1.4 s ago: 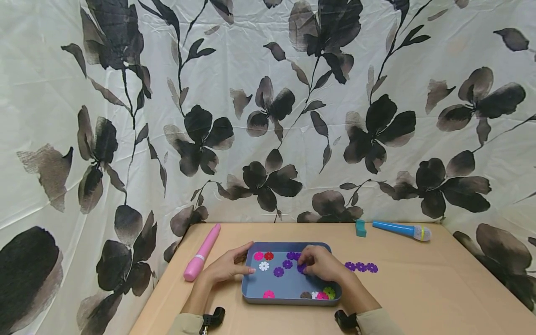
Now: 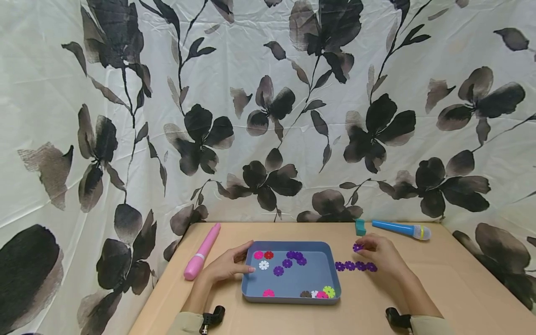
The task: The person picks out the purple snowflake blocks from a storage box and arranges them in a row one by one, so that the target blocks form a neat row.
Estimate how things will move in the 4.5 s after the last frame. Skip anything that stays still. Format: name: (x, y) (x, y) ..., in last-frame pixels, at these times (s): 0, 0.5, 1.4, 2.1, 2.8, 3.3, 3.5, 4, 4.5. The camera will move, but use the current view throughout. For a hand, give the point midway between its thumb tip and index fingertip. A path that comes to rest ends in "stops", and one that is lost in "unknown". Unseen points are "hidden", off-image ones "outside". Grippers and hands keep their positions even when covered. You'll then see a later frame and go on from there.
purple snowflake block: (357, 248) (373, 254) (382, 265) stops
right hand: (357, 249) (372, 255) (382, 267) (381, 264) (356, 240) (327, 247) (315, 250) (302, 255) (299, 261)

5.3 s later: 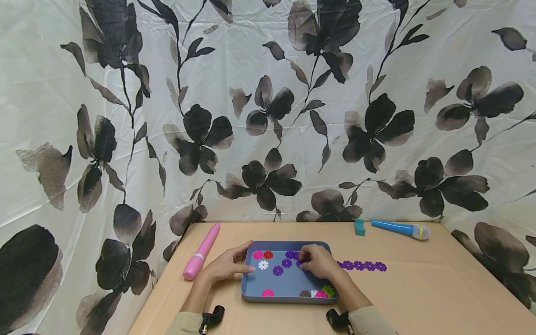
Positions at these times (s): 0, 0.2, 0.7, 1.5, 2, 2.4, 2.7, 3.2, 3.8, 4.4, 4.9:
purple snowflake block: (300, 263) (300, 264) (303, 263) (315, 253) (340, 244) (348, 244) (358, 247) (377, 252) (392, 259) (391, 264) (391, 266)
right hand: (298, 266) (299, 266) (298, 266) (314, 254) (341, 246) (349, 245) (358, 248) (377, 254) (392, 260) (392, 265) (388, 253)

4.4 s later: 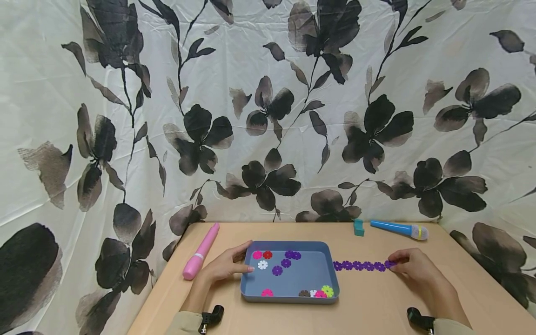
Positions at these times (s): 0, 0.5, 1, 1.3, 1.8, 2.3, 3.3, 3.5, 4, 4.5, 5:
right hand: (391, 265) (387, 253) (367, 234) (349, 237) (322, 243) (296, 245) (273, 265) (273, 270) (274, 275) (267, 281) (272, 279)

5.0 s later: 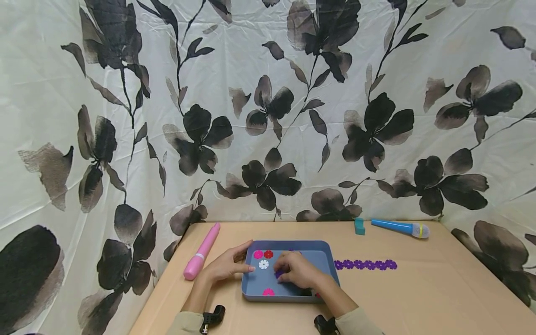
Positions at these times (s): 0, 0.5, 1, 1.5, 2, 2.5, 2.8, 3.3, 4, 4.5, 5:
purple snowflake block: (280, 274) (306, 257) (329, 246) (344, 240) (374, 245) (385, 244) (393, 247) (399, 258) (402, 262) (401, 263) hidden
right hand: (274, 278) (302, 260) (329, 247) (345, 242) (374, 246) (387, 246) (394, 249) (401, 258) (403, 262) (403, 262) (379, 246)

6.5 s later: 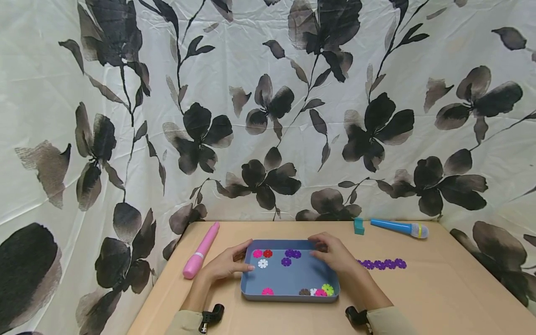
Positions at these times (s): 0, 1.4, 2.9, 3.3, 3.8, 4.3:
purple snowflake block: (286, 262) (287, 263) (296, 267) (331, 248) (363, 249) (372, 246)
right hand: (309, 247) (284, 266) (291, 268) (327, 250) (362, 250) (372, 248)

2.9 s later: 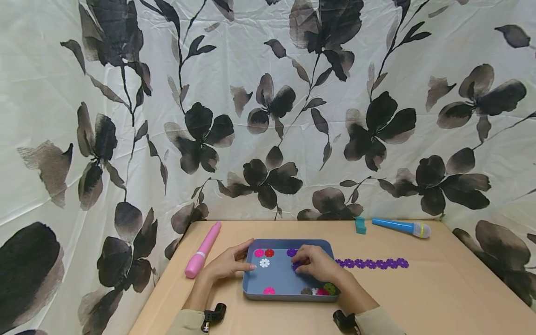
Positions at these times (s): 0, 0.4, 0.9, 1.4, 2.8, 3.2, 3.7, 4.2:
purple snowflake block: (297, 267) (332, 247) (364, 249) (373, 246) (414, 258) (414, 260) stops
right hand: (292, 268) (329, 249) (363, 250) (374, 248) (415, 259) (417, 261) (417, 262) (409, 253)

